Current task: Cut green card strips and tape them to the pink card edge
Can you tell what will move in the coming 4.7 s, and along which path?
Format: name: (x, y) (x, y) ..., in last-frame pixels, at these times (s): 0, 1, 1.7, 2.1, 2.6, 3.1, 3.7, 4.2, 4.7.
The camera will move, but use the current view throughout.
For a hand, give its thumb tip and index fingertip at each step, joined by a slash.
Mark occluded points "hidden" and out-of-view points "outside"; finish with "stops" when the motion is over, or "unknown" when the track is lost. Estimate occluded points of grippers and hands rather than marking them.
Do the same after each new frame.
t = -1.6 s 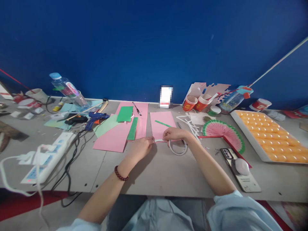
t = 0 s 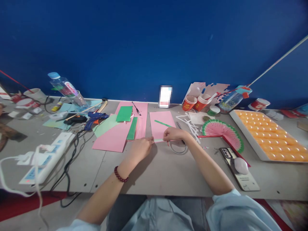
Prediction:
left hand: (149, 143)/(153, 144) (154, 147)/(158, 146) (154, 149)/(158, 145) (155, 149)/(160, 145) (157, 151)/(159, 147) (158, 152)/(160, 147) (159, 151)/(161, 141) stops
right hand: (166, 141)/(166, 142) (166, 140)/(167, 141) (165, 139)/(166, 141) (165, 140)/(167, 141) (165, 141)/(167, 141) (166, 141)/(169, 142) (166, 140)/(171, 141) (169, 139)/(173, 140) (169, 139)/(174, 139)

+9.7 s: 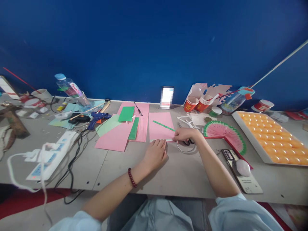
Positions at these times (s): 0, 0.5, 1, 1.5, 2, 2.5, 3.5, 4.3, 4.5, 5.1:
left hand: (165, 151)/(167, 142) (166, 152)/(167, 141) (167, 154)/(170, 144) (172, 157)/(170, 142) (170, 157)/(170, 145) (171, 152)/(172, 143) (172, 154)/(174, 142) (173, 154)/(176, 143) stops
right hand: (173, 141)/(180, 143) (173, 141)/(180, 142) (174, 141)/(180, 142) (174, 142)/(181, 143) (175, 142)/(181, 144) (175, 142)/(181, 144) (177, 141)/(183, 143) stops

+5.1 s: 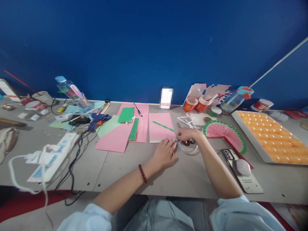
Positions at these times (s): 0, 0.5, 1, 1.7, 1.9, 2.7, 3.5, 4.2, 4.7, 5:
white tape roll: (188, 146) (189, 146) (189, 148) (188, 149) (189, 150) (189, 151) (188, 151) (188, 152) (189, 152) (190, 150)

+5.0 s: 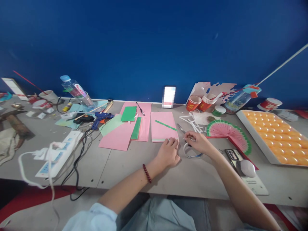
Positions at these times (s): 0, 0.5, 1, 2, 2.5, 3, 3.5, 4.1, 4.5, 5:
white tape roll: (193, 150) (186, 147) (180, 152) (183, 147) (193, 134) (188, 124) (189, 126) (194, 127) (197, 128) (199, 126)
thin green card strip: (166, 125) (166, 125) (166, 125) (166, 125) (166, 125) (166, 125) (165, 125) (176, 120) (183, 121) (183, 123)
left hand: (178, 154)/(179, 143) (176, 144)/(179, 139) (173, 141)/(179, 141) (175, 143)/(179, 143) (169, 136)/(172, 136) (168, 141)/(168, 141) (169, 141)/(168, 142) (169, 143)/(168, 143) (166, 141)/(166, 139) (165, 141)/(165, 140)
right hand: (185, 138)/(185, 140) (185, 135)/(182, 133) (182, 142)/(178, 136) (179, 143)/(178, 142) (195, 130)/(196, 137) (184, 123)/(183, 126) (172, 131)/(167, 129) (182, 128)/(181, 126) (186, 128)/(186, 126) (175, 137)/(180, 143)

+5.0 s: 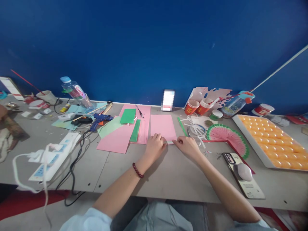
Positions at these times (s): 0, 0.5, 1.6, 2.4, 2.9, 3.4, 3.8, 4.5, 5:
small pink card sheet: (163, 129) (170, 116) (170, 129) (171, 129) (171, 130) (170, 130) (170, 130) (169, 129) (171, 131)
left hand: (164, 144)/(164, 143) (167, 135)/(156, 123) (163, 132)/(163, 135) (170, 140)/(174, 141) (170, 143)/(175, 142) (171, 143)/(175, 143) (170, 144)/(175, 143) (170, 140)/(172, 143) (169, 138)/(167, 144)
right hand: (174, 140)/(179, 146) (187, 130)/(186, 129) (185, 136)/(184, 135) (175, 141)/(170, 138) (175, 141)/(171, 140) (175, 142)/(173, 143) (175, 142)/(172, 141) (174, 143)/(172, 144) (171, 143)/(169, 142)

